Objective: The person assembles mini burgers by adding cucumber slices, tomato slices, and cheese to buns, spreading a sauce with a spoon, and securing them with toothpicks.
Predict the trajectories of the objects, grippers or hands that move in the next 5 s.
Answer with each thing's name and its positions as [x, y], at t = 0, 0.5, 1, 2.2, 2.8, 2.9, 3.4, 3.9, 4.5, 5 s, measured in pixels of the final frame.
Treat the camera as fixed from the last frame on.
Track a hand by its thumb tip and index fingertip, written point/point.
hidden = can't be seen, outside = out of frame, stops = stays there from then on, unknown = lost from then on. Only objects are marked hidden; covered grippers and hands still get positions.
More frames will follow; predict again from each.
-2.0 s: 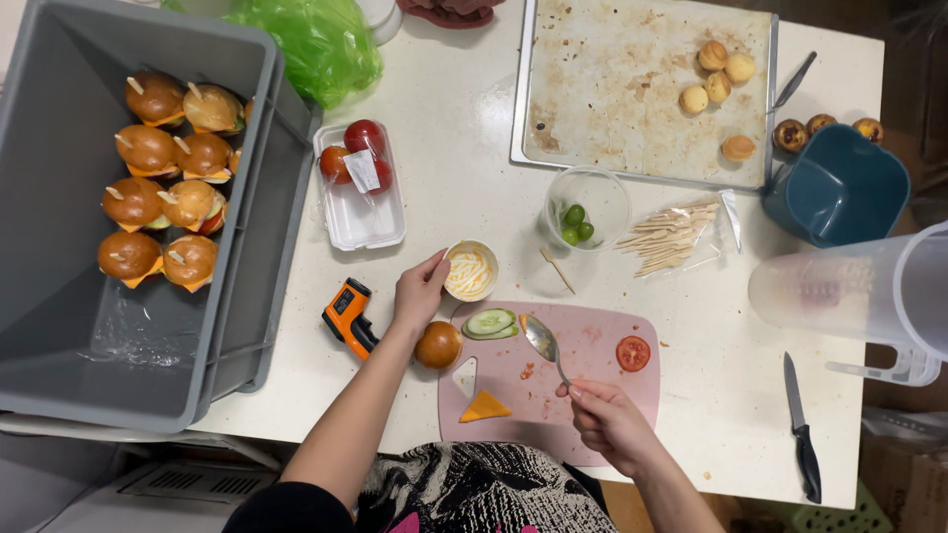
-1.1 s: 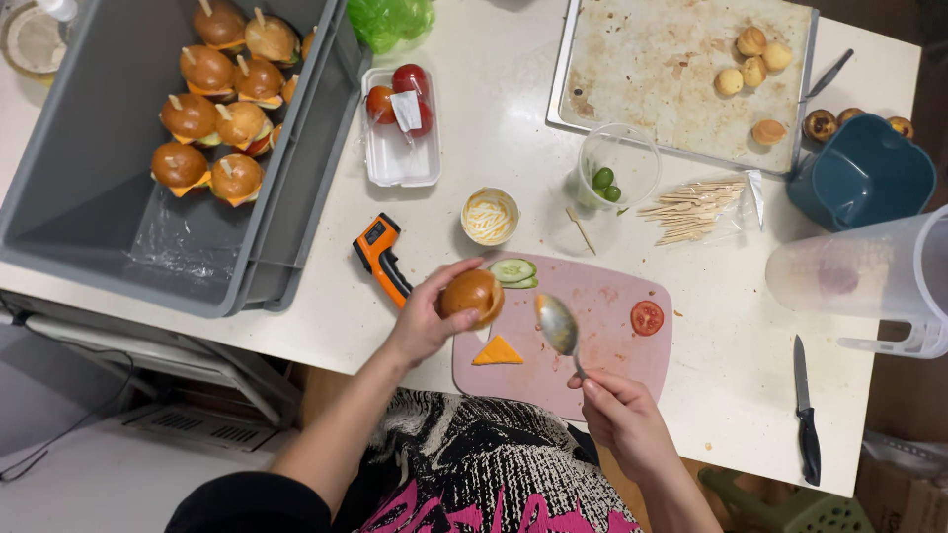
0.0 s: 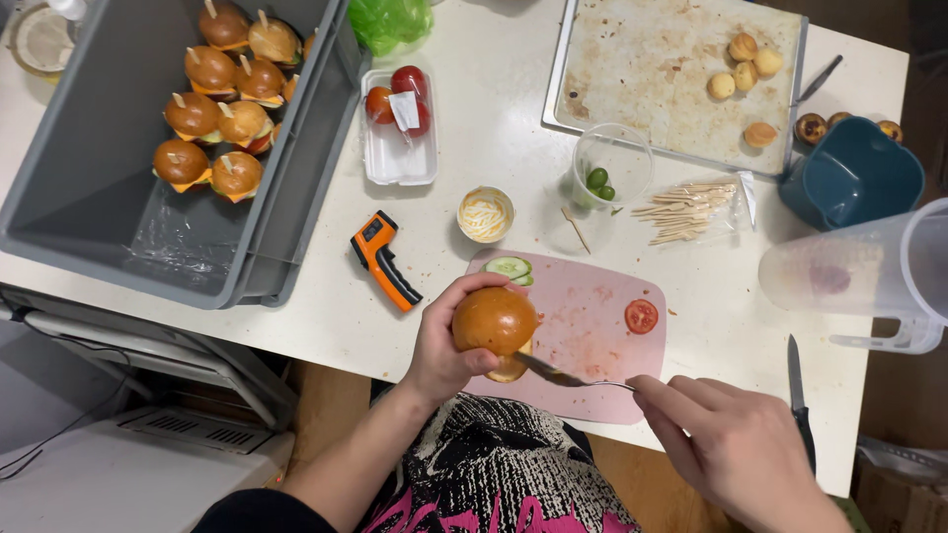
metal spoon: [578, 382] [582, 406] [591, 381] [574, 362] [596, 363] [601, 364] [640, 348] [605, 346] [579, 369] [623, 387]
sliced mini burger bun: [495, 329] [513, 338] [508, 339] [492, 310] [507, 320] [507, 320] [501, 311] [502, 310] [507, 323] [502, 331]
left hand: [491, 359]/[503, 279] [510, 371]/[527, 293] [500, 374]/[524, 292] [473, 332]/[506, 264] [485, 334]/[526, 274] [482, 333]/[526, 275] [472, 324]/[514, 264] [478, 328]/[515, 264] [475, 333]/[527, 277] [466, 335]/[522, 284]
right hand: [652, 415]/[642, 384] [705, 480]/[657, 395] [709, 431]/[661, 355] [633, 372]/[623, 364] [646, 369]/[641, 378] [653, 370]/[646, 379] [707, 379]/[700, 358] [673, 372]/[673, 341] [626, 376]/[629, 401] [683, 397]/[690, 413]

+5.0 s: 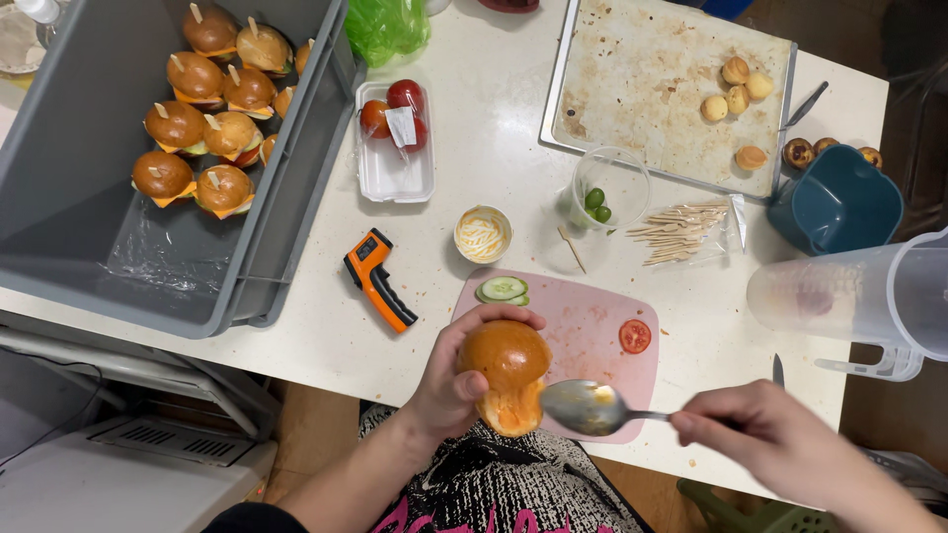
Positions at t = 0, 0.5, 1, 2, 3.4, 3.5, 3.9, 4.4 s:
metal spoon: [619, 413] [615, 391] [593, 399] [506, 244] [484, 282] [492, 283] [479, 290] [507, 274]
sliced mini burger bun: [504, 366] [510, 354] [509, 354] [427, 241] [418, 261] [417, 261] [423, 265] [438, 262]
small paper sauce cup: [483, 235] [483, 235] [483, 235] [483, 235] [481, 255] [480, 256] [478, 255] [485, 250]
left hand: [474, 381]/[525, 317] [494, 388]/[524, 305] [507, 394]/[518, 306] [404, 230]/[418, 218] [382, 247]/[412, 241] [383, 246]/[412, 240] [389, 250]/[417, 245] [407, 249]/[430, 244]
right hand: [680, 424]/[686, 439] [722, 439]/[710, 396] [701, 475]/[677, 411] [535, 253]/[541, 263] [500, 313]/[491, 326] [506, 310]/[499, 324] [494, 318]/[487, 328] [537, 293]/[544, 298]

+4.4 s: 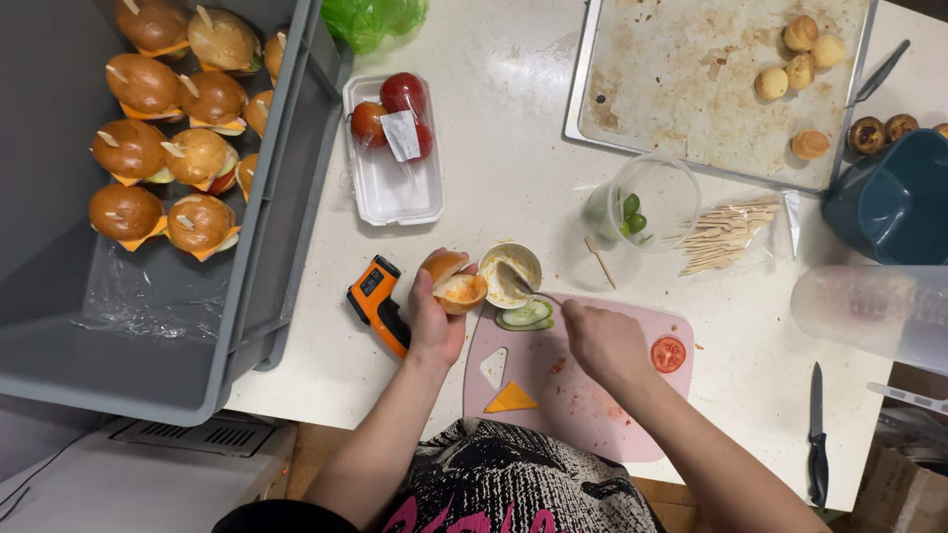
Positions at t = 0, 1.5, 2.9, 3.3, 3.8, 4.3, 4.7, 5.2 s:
metal spoon: [533, 290] [550, 296] [549, 280] [565, 272] [533, 290] [560, 281] [544, 288] [582, 321]
sliced mini burger bun: [453, 281] [451, 284] [461, 244] [444, 240] [464, 251] [472, 265] [474, 266] [457, 321]
small paper sauce cup: [510, 274] [517, 280] [541, 255] [542, 254] [535, 264] [539, 266] [522, 261] [522, 261]
left hand: [417, 273]/[443, 254] [419, 271]/[443, 260] [419, 228]/[460, 219] [402, 228]/[447, 217] [425, 237]/[465, 226] [435, 250]/[470, 243] [438, 250]/[473, 244] [424, 326]/[449, 273]
right hand: [567, 316]/[575, 319] [579, 329]/[582, 334] [583, 302]/[578, 314] [590, 306]/[583, 318] [551, 323]/[540, 335] [597, 299]/[599, 308] [574, 307]/[568, 320] [613, 367]/[592, 379]

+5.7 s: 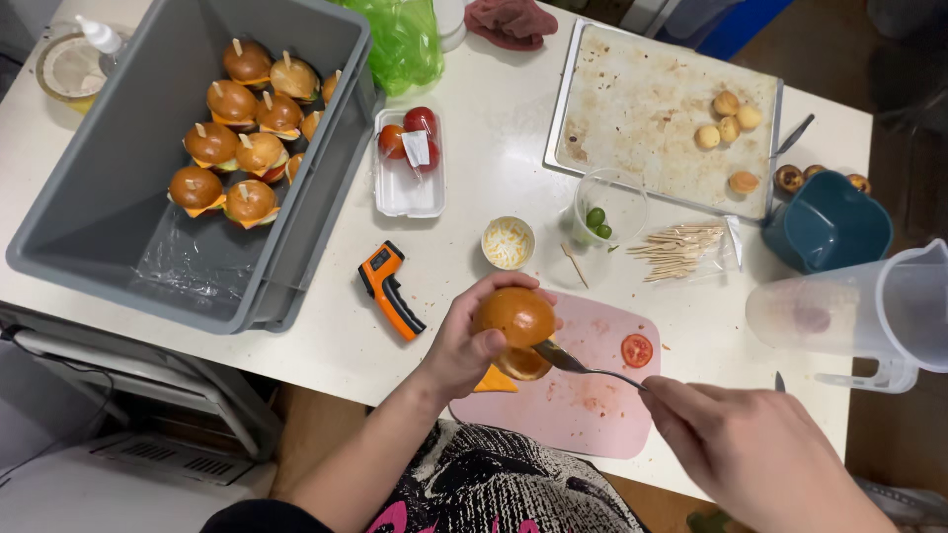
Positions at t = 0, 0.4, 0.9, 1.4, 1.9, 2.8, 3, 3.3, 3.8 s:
metal spoon: [584, 369] [551, 424] [521, 418] [443, 424] [451, 376] [545, 272] [542, 268] stops
sliced mini burger bun: [515, 326] [485, 355] [394, 342] [355, 344] [352, 309] [376, 254] [390, 260] [404, 276] [439, 324]
left hand: [500, 339]/[534, 285] [487, 389]/[500, 299] [372, 367]/[426, 283] [308, 365]/[409, 296] [327, 337]/[405, 272] [353, 257]/[383, 237] [356, 266]/[391, 244] [365, 277]/[405, 251] [434, 315]/[446, 297]
right hand: [657, 415]/[649, 392] [638, 478]/[652, 472] [651, 500]/[627, 443] [574, 529]/[542, 430] [590, 496]/[558, 389] [569, 294]/[570, 286] [567, 290]/[568, 279] [583, 317]/[590, 302] [543, 386]/[550, 375]

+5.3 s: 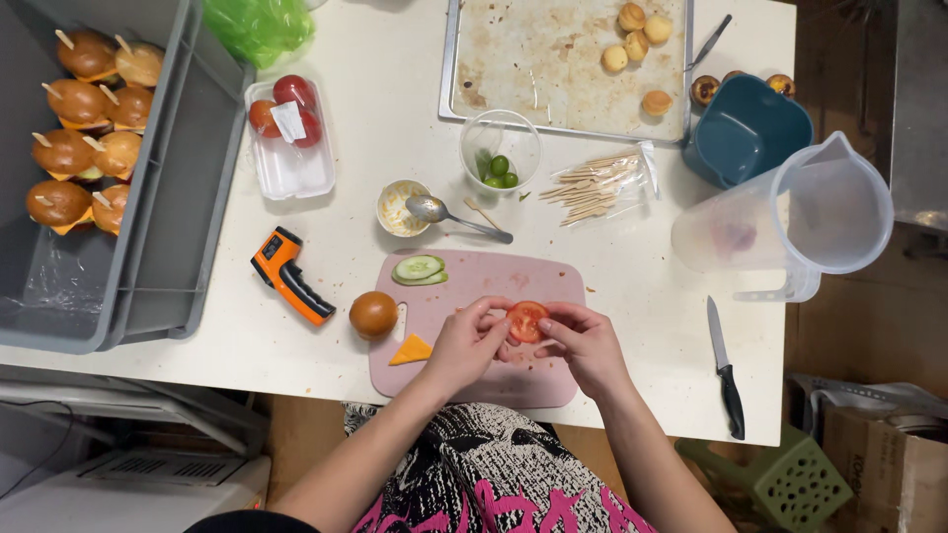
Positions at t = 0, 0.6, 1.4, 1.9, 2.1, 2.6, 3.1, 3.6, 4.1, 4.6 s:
tomato slice: [527, 321] [549, 345] [542, 359] [514, 354] [496, 344] [487, 320] [455, 317] [450, 318] [429, 327] [373, 313]
cucumber slice: [418, 266] [418, 266] [418, 266] [418, 266] [418, 266] [423, 256] [449, 301] [444, 310] [427, 319] [373, 306]
left hand: [508, 324]/[517, 308] [524, 338]/[536, 328] [530, 358]/[529, 339] [509, 349]/[511, 345] [493, 355]/[496, 342] [417, 274]/[407, 256] [441, 305]/[445, 291] [437, 318]/[453, 305] [425, 323]/[437, 312] [373, 310]/[384, 298]
right hand: [547, 322]/[541, 310] [567, 334]/[558, 326] [552, 345]/[543, 332] [525, 342]/[518, 336] [509, 346]/[505, 329] [505, 327]/[506, 318] [477, 322]/[478, 310] [468, 316]/[466, 303] [463, 322]/[459, 314] [414, 356]/[424, 327]

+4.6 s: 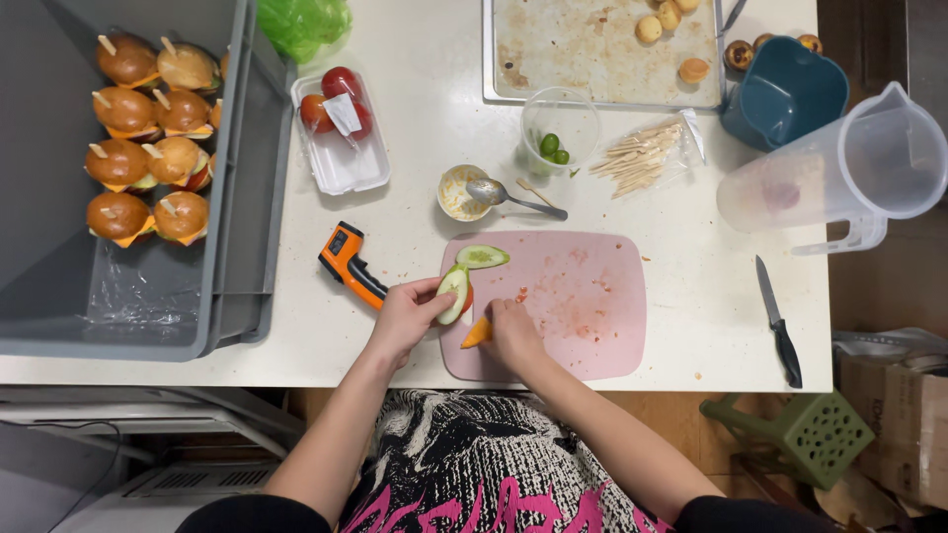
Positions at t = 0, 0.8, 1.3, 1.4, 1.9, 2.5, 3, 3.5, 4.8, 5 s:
cucumber slice: [452, 293] [483, 292] [492, 306] [490, 306] hidden hidden [475, 327] [492, 327] [514, 341] [495, 343]
triangular cheese slice: [477, 332] [495, 312] [498, 302] [496, 300] [493, 301] [474, 305] [479, 312] [496, 315] [522, 335] [501, 337]
left hand: [452, 297]/[457, 286] [484, 301]/[490, 287] [479, 294]/[498, 291] [481, 295]/[498, 291] [484, 301]/[486, 288] [467, 310]/[464, 295] [468, 309]/[480, 306] [489, 313]/[498, 304] [444, 340]/[457, 282] [448, 334]/[455, 281]
right hand: [482, 342]/[489, 313] [513, 316]/[514, 310] [514, 306]/[514, 304] [511, 306]/[512, 303] [512, 306]/[503, 297] [484, 311]/[475, 300] [510, 306]/[492, 301] [520, 324]/[509, 309] [531, 339]/[522, 326] [511, 341]/[503, 327]

